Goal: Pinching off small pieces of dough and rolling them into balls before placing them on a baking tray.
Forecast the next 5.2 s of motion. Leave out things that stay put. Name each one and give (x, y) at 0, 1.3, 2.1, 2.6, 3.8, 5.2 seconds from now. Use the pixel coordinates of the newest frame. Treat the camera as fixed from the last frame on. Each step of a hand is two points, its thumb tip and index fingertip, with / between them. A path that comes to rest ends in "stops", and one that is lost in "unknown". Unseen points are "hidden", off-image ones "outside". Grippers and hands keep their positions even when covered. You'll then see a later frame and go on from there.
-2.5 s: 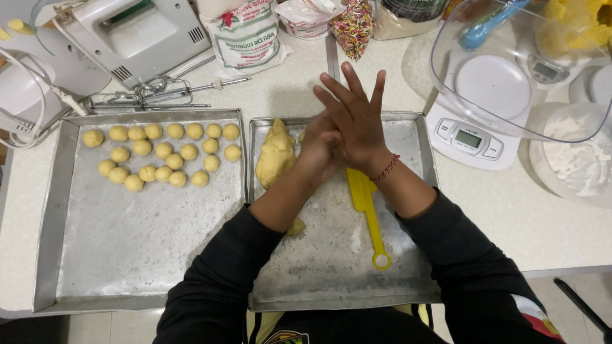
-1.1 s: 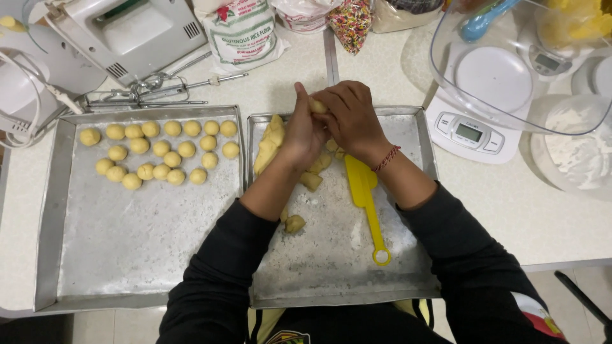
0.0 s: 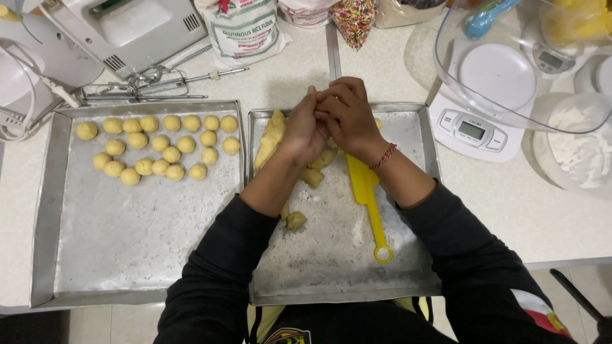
small yellow dough ball: hidden (326, 105) (334, 100) (328, 108) (328, 109) (325, 118)
left hand: (311, 85)/(325, 99) (315, 87)/(335, 103) (324, 88)/(344, 102) (322, 89)/(334, 107) (322, 85)/(339, 108) (323, 92)/(330, 117)
right hand: (315, 109)/(319, 108) (328, 96)/(327, 96) (335, 88)/(332, 90) (325, 104)/(332, 100) (330, 102)/(332, 101) (322, 112)/(324, 110)

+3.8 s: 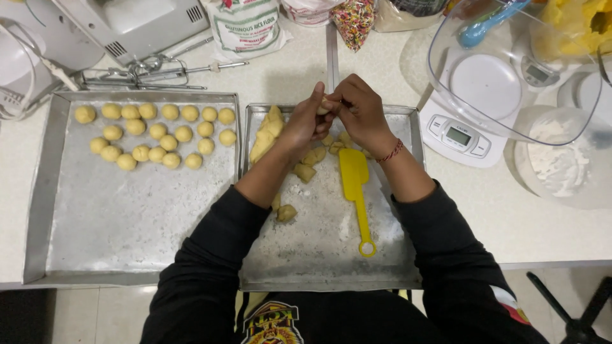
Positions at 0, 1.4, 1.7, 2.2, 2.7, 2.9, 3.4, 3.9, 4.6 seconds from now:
small yellow dough ball: (324, 107) (321, 116) (325, 115) (324, 113) (322, 114) (323, 115) (318, 103) (325, 104) (336, 100)
left hand: (320, 84)/(336, 107) (321, 90)/(326, 115) (320, 86)/(332, 120) (317, 85)/(332, 108) (323, 88)/(331, 108) (325, 91)/(331, 109) (314, 84)/(329, 101) (308, 82)/(336, 87) (335, 94)/(337, 88)
right hand: (327, 100)/(329, 99) (319, 110)/(320, 108) (316, 117)/(325, 107) (331, 99)/(328, 102) (323, 103)/(324, 98) (324, 106)/(321, 101) (344, 84)/(331, 76) (340, 85)/(344, 105) (348, 79)/(343, 109)

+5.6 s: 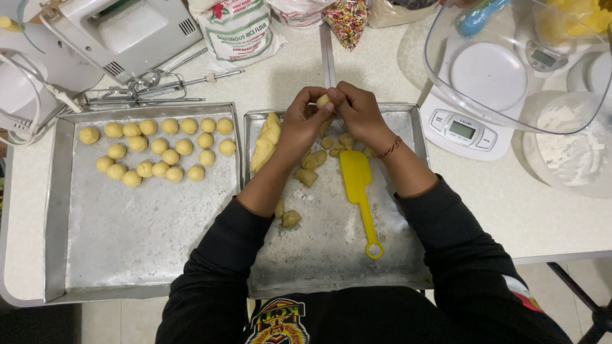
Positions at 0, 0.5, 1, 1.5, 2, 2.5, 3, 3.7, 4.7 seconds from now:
small yellow dough ball: (323, 101) (323, 103) (318, 106) (316, 102) (319, 103) (320, 107) (315, 105) (310, 99) (310, 91)
left hand: (331, 101)/(330, 92) (320, 90)/(329, 93) (317, 95)/(320, 93) (321, 97)/(320, 92) (315, 94)/(320, 93) (324, 103)/(320, 91) (321, 97)/(310, 84) (318, 98)/(308, 84) (316, 89)/(313, 80)
right hand: (331, 88)/(336, 109) (328, 92)/(332, 103) (321, 100)/(323, 97) (323, 101)/(321, 93) (325, 98)/(321, 88) (324, 105)/(322, 97) (324, 96)/(321, 93) (328, 91)/(325, 92) (332, 96)/(332, 98)

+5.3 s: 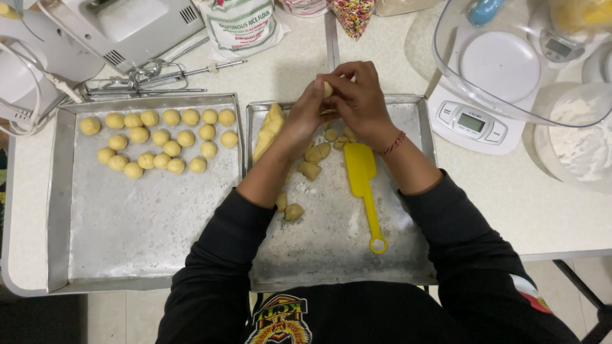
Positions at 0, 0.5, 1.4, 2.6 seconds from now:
left hand: (319, 77)/(341, 77) (318, 75)/(339, 80) (319, 73)/(343, 91) (291, 74)/(317, 89)
right hand: (331, 91)/(320, 75) (327, 93)/(318, 74) (320, 104)/(322, 71) (304, 106)/(298, 93)

